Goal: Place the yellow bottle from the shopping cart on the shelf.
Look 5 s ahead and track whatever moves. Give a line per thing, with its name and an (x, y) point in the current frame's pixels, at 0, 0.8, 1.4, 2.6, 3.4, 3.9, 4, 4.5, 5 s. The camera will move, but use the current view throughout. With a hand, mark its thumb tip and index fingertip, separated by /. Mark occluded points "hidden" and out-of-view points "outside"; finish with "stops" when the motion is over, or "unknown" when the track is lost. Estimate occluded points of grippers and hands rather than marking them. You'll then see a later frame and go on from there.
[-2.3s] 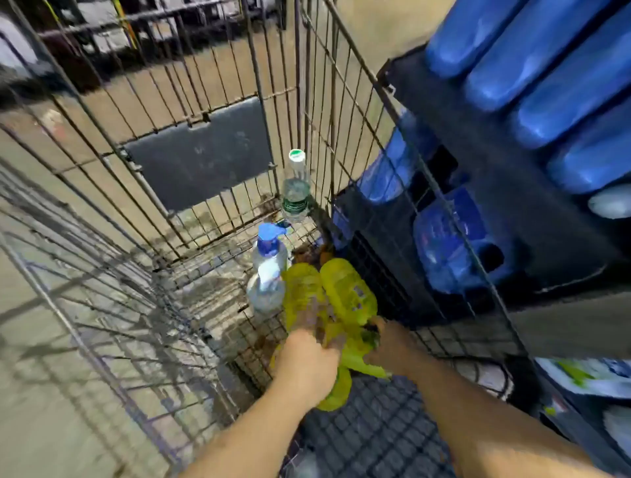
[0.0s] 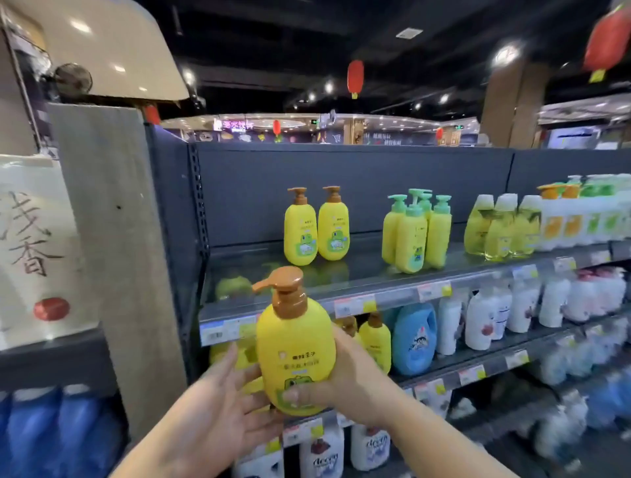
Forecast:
yellow bottle with brown pump: (295, 350) (341, 247) (334, 245) hidden hidden hidden (342, 244) stops
yellow bottle with brown pump: outside outside outside outside outside outside outside (374, 238) (321, 239)
left hand: (245, 343)/(285, 370) (325, 225)/(329, 251) (334, 222)/(347, 247) outside outside outside outside (309, 271)/(337, 284) (278, 236)/(292, 256)
right hand: (286, 400)/(291, 334) (350, 250)/(353, 235) (345, 253)/(350, 237) outside outside outside outside (366, 267)/(373, 241) (308, 256)/(320, 238)

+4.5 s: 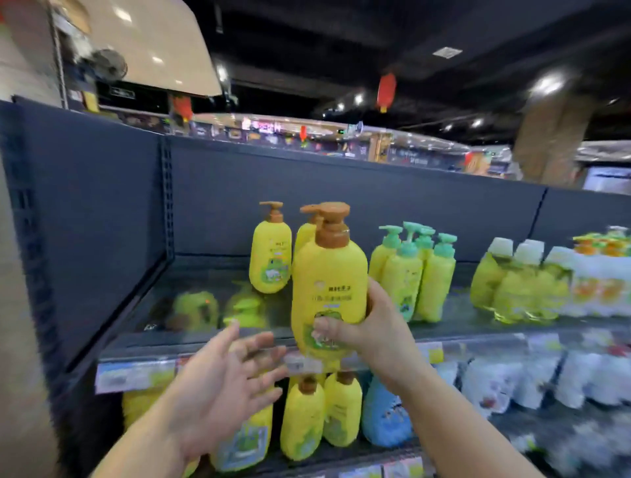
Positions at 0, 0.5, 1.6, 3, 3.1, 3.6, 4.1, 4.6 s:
yellow bottle with brown pump: (330, 291) (276, 274) (275, 263) hidden hidden hidden hidden (271, 263)
left hand: (242, 320)/(280, 340) (221, 263)/(245, 286) (253, 255)/(285, 275) outside outside outside outside outside
right hand: (311, 331)/(333, 292) (257, 292)/(281, 270) (285, 306)/(295, 293) outside outside outside outside outside

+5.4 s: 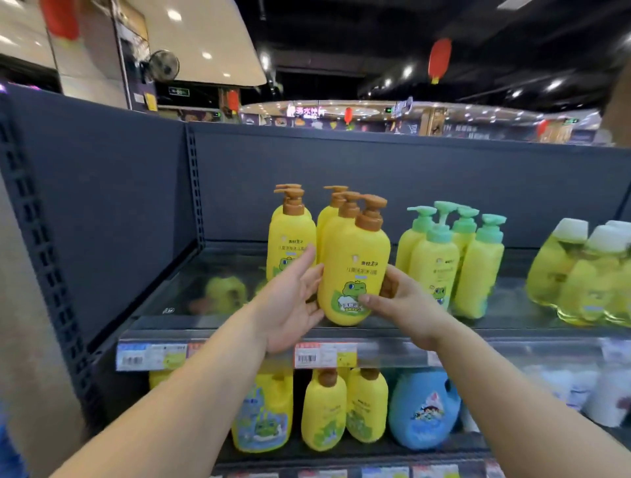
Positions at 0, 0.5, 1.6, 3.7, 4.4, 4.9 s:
yellow bottle with brown pump: hidden hidden hidden outside (288, 266) (290, 265)
left hand: (319, 244)/(340, 265) (322, 249)/(344, 268) outside unknown
right hand: (359, 300)/(358, 274) (354, 292)/(365, 265) outside outside (273, 299)/(303, 268) (288, 291)/(315, 260)

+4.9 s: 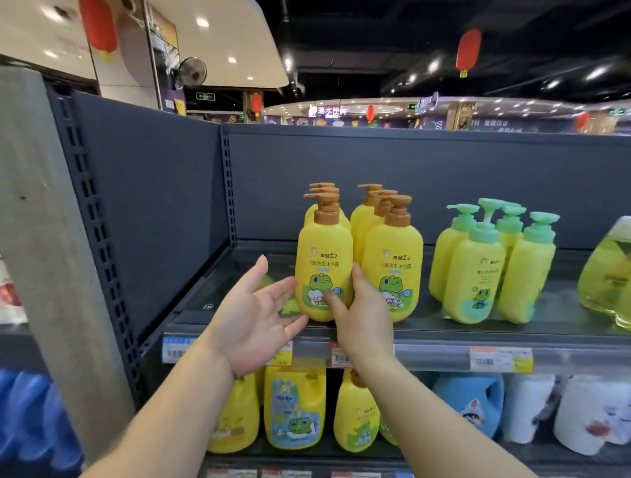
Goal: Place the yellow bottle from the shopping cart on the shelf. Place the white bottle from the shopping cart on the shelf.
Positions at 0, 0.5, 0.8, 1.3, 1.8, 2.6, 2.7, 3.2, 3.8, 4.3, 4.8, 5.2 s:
yellow bottle with brown pump: (324, 264) (329, 260) (337, 258) stops
white bottle with light blue pump: outside outside outside outside outside outside outside outside (217, 270) (216, 265) (216, 264) hidden
left hand: (270, 259)/(302, 280) (281, 261)/(310, 282) (254, 265)/(291, 281) outside outside outside outside outside (205, 322)/(165, 277) (158, 344)/(160, 321) (157, 335)/(160, 312) outside
right hand: (325, 290)/(352, 259) (337, 297)/(334, 282) (322, 307)/(322, 291) outside outside outside outside outside (195, 283)/(228, 248) (203, 270)/(220, 249) (204, 266)/(225, 245) outside

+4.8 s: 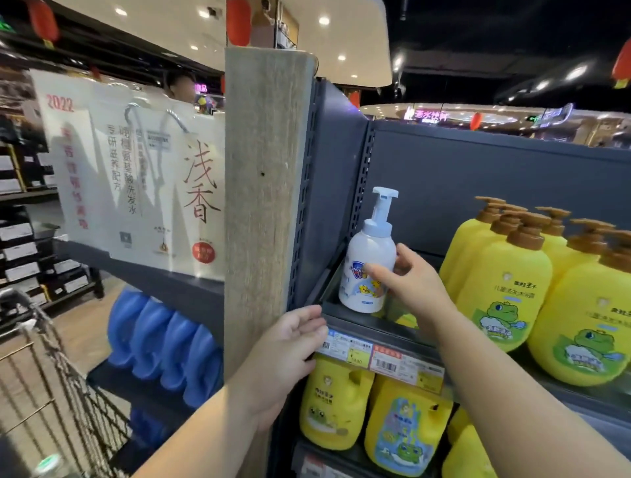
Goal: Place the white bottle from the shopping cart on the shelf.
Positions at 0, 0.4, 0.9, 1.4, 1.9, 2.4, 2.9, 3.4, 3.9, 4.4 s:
white bottle with dark blue pump: hidden hidden outside outside outside (373, 421) (428, 273) (414, 284) (422, 276) (426, 277)
left hand: (328, 329)/(326, 305) (46, 461)/(67, 433) outside outside outside (273, 383)/(320, 414) (326, 284)/(355, 302) (326, 282)/(357, 304) (358, 275)/(364, 270) (384, 285)/(386, 268)
right hand: (365, 267)/(379, 248) (115, 442)/(111, 451) outside outside outside (357, 434)/(371, 369) (409, 252)/(440, 241) (399, 271)/(413, 260) (379, 322)/(381, 310) (392, 317)/(403, 311)

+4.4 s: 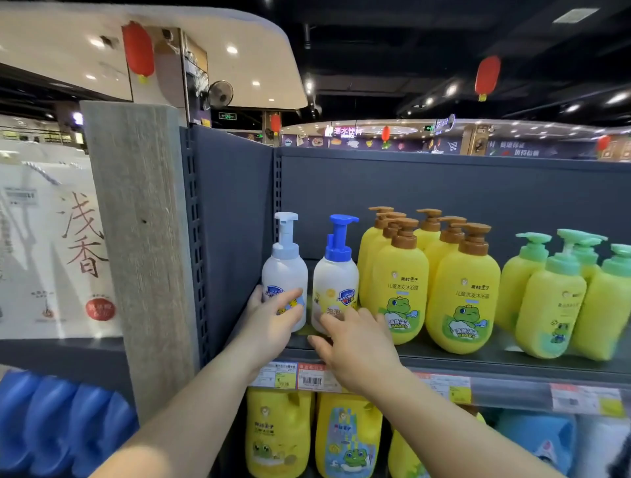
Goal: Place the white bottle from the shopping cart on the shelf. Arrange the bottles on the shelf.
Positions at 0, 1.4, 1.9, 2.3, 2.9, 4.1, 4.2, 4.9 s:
white bottle with light blue pump: (284, 284) (288, 288) (286, 287) (287, 287) (288, 288) (295, 295) stops
white bottle with dark blue pump: (335, 287) (333, 291) (333, 290) (335, 292) (336, 290) (341, 301) stops
left hand: (300, 302)/(301, 285) (293, 281)/(289, 271) (289, 281)/(284, 275) (289, 281)/(284, 277) (315, 264)/(280, 240) (355, 260)/(310, 216) (418, 247)/(372, 208) (431, 226)/(416, 220)
right hand: (310, 330)/(322, 322) (274, 210)/(283, 218) (337, 215)/(336, 214) (341, 217)/(337, 215) (325, 231)/(331, 211) (472, 184)/(470, 179) (484, 218)/(479, 210) (477, 203)/(465, 198)

